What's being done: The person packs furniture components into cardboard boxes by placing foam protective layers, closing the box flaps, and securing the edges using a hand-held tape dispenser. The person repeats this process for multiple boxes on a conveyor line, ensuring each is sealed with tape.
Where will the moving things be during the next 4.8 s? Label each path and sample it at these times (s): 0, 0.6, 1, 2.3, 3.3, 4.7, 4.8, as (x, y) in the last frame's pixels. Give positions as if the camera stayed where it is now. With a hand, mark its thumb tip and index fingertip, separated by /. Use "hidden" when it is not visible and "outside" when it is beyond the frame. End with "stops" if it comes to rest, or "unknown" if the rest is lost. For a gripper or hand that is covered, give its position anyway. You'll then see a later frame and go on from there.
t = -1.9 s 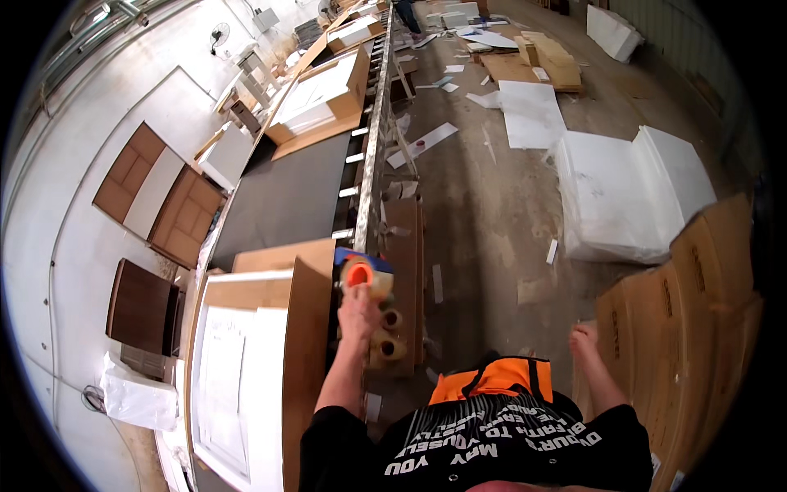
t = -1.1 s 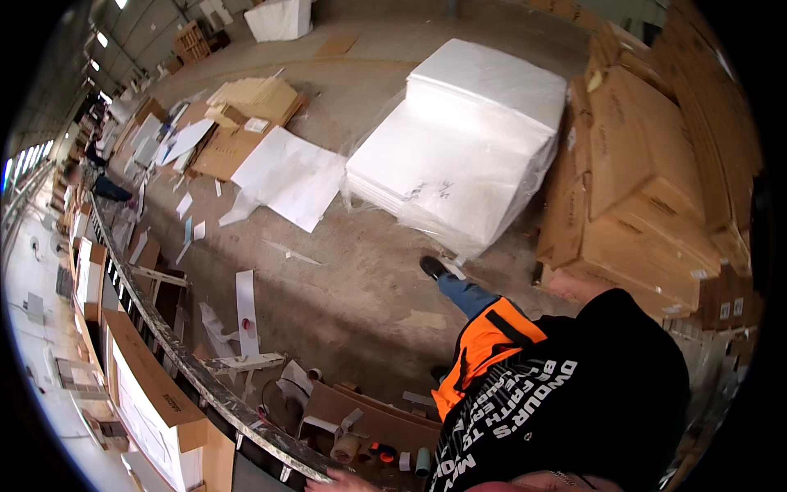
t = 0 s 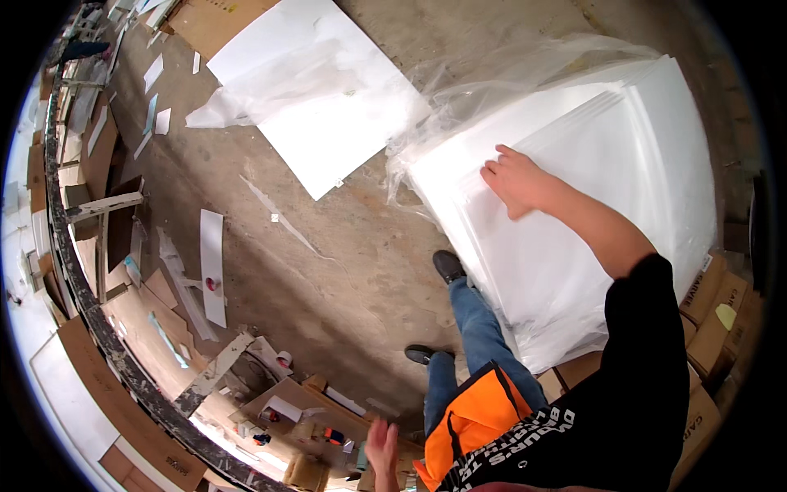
white foam sheet: (572, 215) (579, 217) hidden outside hidden outside outside
left hand: (400, 430)/(383, 418) (539, 292)/(480, 233) unknown
right hand: (513, 200)/(490, 176) (648, 273)/(682, 246) unknown

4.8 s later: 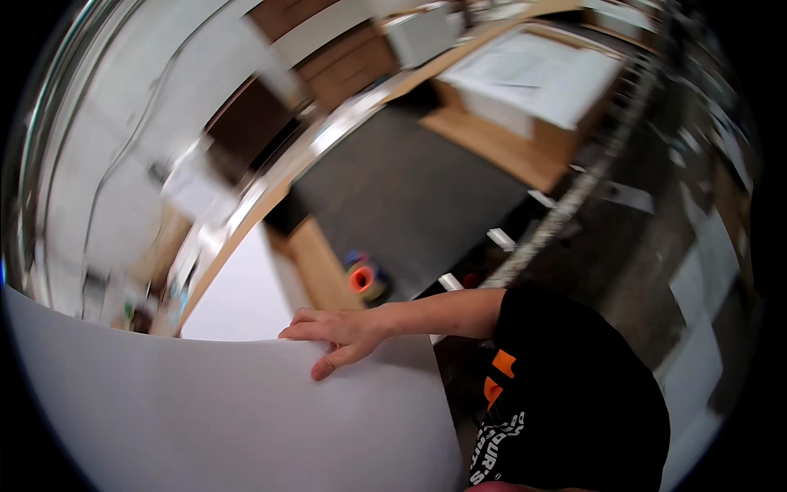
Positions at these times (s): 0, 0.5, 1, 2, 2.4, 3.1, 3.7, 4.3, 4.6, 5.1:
blue and orange tape dispenser: (365, 278) (365, 278) (365, 278) (365, 278) (365, 278) (365, 278) (365, 278) (365, 278) (330, 313) (354, 304)
white foam sheet: (246, 412) (401, 205) outside (513, 109) (495, 102) stops
white foam sheet: hidden hidden hidden (342, 357) (415, 19) outside hidden hidden hidden hidden
right hand: (321, 380)/(286, 340) (602, 227)/(586, 183) unknown

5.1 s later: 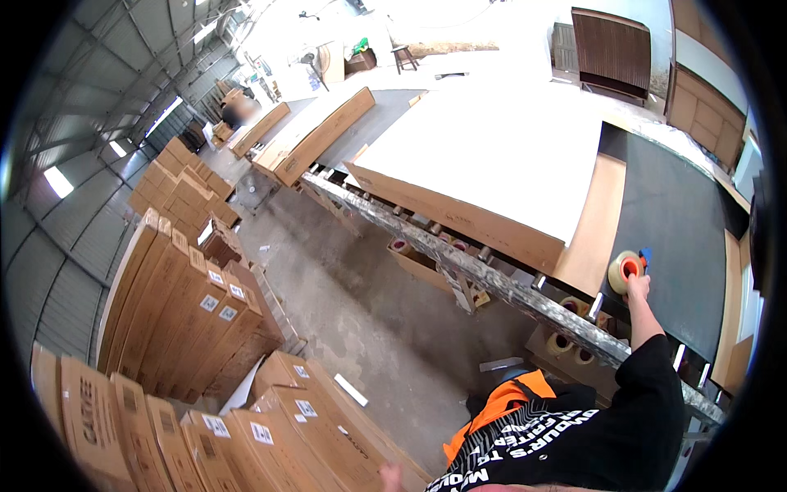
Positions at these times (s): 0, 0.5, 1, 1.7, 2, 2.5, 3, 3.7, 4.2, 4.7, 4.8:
large cardboard box: (480, 178) (480, 178) (480, 178) (480, 178) (480, 178) (480, 178) (480, 178) (495, 139) (471, 189) (479, 184) (479, 181)
left hand: (403, 451)/(401, 452) (346, 265)/(340, 261) (362, 157)/(352, 154) (369, 167)/(364, 165) (374, 169)/(373, 155) (408, 174)/(406, 150) (438, 191)/(447, 175) (442, 197)/(449, 178) (451, 191)/(459, 167) (408, 195)/(422, 178) (424, 174)/(445, 134)
right hand: (640, 272)/(651, 276) (564, 218)/(591, 206) (574, 213)/(595, 204) (573, 225)/(584, 225) (488, 225)/(521, 209) (488, 215)/(519, 194) (608, 143)/(617, 148) (624, 119)/(627, 114) (627, 215)/(632, 211) (485, 238)/(491, 224) (487, 238)/(491, 225)

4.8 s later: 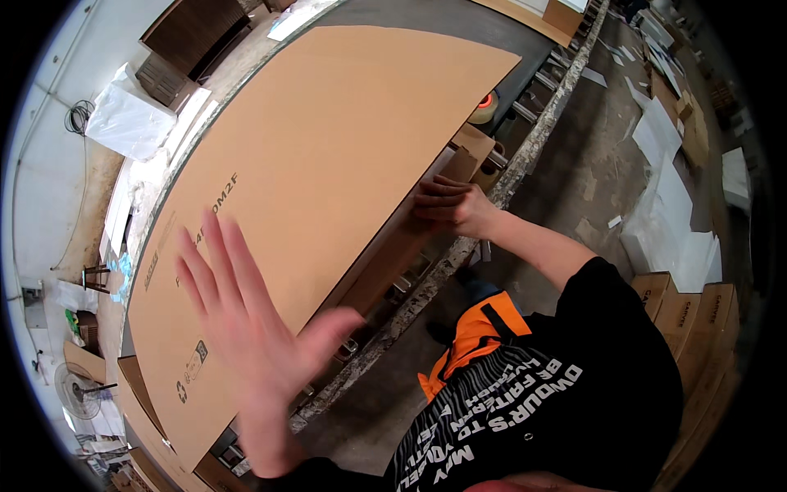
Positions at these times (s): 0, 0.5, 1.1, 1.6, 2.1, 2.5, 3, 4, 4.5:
blue and orange tape dispenser: (483, 106) (483, 106) (477, 109) (388, 165) (441, 262) (445, 301) (262, 355) (224, 417) (294, 450)
large cardboard box: (314, 228) (317, 195) (312, 205) (257, 274) (279, 262) (256, 300) (233, 331) (216, 373) (213, 379)
left hand: (357, 303)/(290, 236) (367, 312)/(334, 255) (358, 322)/(335, 265) (362, 304)/(342, 250) (363, 309)/(349, 257) (300, 389)/(258, 355) (289, 397)/(261, 371) (255, 434)/(229, 422) (256, 435)/(229, 424)
right hand: (435, 222)/(420, 212) (413, 219)/(410, 207) (487, 116)/(485, 107) (397, 163)/(374, 131) (446, 285)/(436, 261) (447, 310)/(431, 272) (238, 363)/(241, 349) (227, 437)/(209, 416) (291, 460)/(286, 444)

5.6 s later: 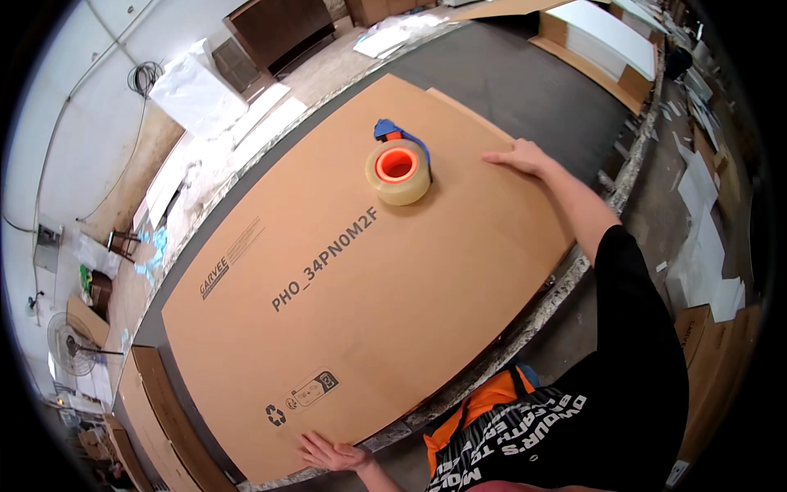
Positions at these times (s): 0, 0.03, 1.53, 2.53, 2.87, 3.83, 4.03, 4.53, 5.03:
blue and orange tape dispenser: (398, 166) (398, 166) (398, 166) (398, 166) (374, 310) (549, 376) (529, 365) (463, 417) (480, 479)
large cardboard box: (369, 277) (375, 271) (389, 347) (350, 368) (355, 357) (372, 375) (377, 376) (350, 398) (338, 414)
left hand: (337, 442)/(308, 436) (336, 444)/(308, 437) (468, 462)/(430, 443) (475, 412)/(452, 389) (477, 408)/(456, 381) (468, 427)/(450, 404) (464, 427)/(445, 404) (394, 481)/(352, 470) (395, 488)/(376, 476)
right hand: (488, 158)/(509, 151) (487, 157)/(503, 153) (552, 237)/(557, 231) (476, 372)/(495, 342) (388, 337)/(409, 327) (559, 402)/(560, 385) (530, 399)/(530, 385) (458, 483)/(446, 468) outside

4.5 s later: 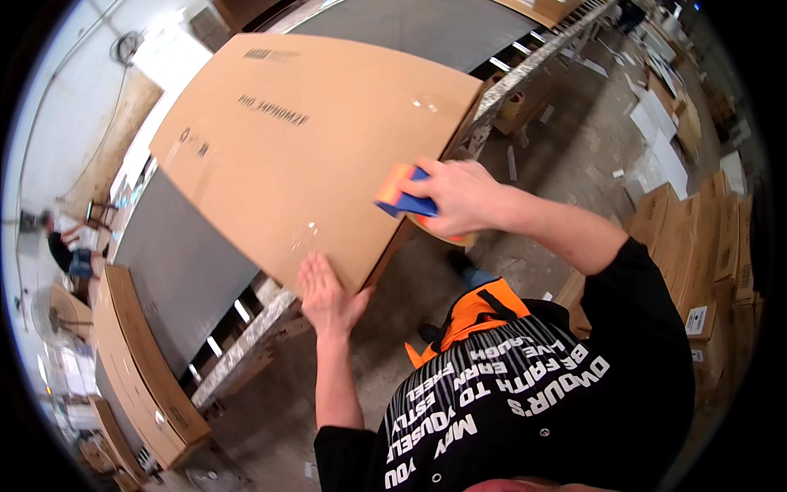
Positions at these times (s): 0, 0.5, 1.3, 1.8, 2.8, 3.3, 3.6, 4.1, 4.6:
blue and orange tape dispenser: (424, 203) (448, 313) (406, 258) (436, 283) (312, 82) (312, 82) (312, 82) (307, 97) (301, 151)
large cardboard box: (314, 154) (299, 173) (295, 195) (280, 190) (288, 136) (285, 113) (288, 118) (303, 123) (304, 138)
left hand: (364, 290)/(315, 257) (366, 298)/(340, 248) (356, 302)/(337, 256) (362, 277)/(315, 238) (389, 240)/(358, 253) (202, 292)/(205, 301) (204, 290)/(209, 297) (362, 289)/(355, 289) (179, 213)/(177, 226)
right hand: (427, 217)/(409, 196) (461, 314)/(453, 295) (421, 287)/(420, 272) (431, 293)/(408, 268) (403, 72)/(416, 45) (453, 80)/(463, 85) (436, 57)/(440, 60) (291, 67)/(286, 63) (372, 213)/(394, 162)

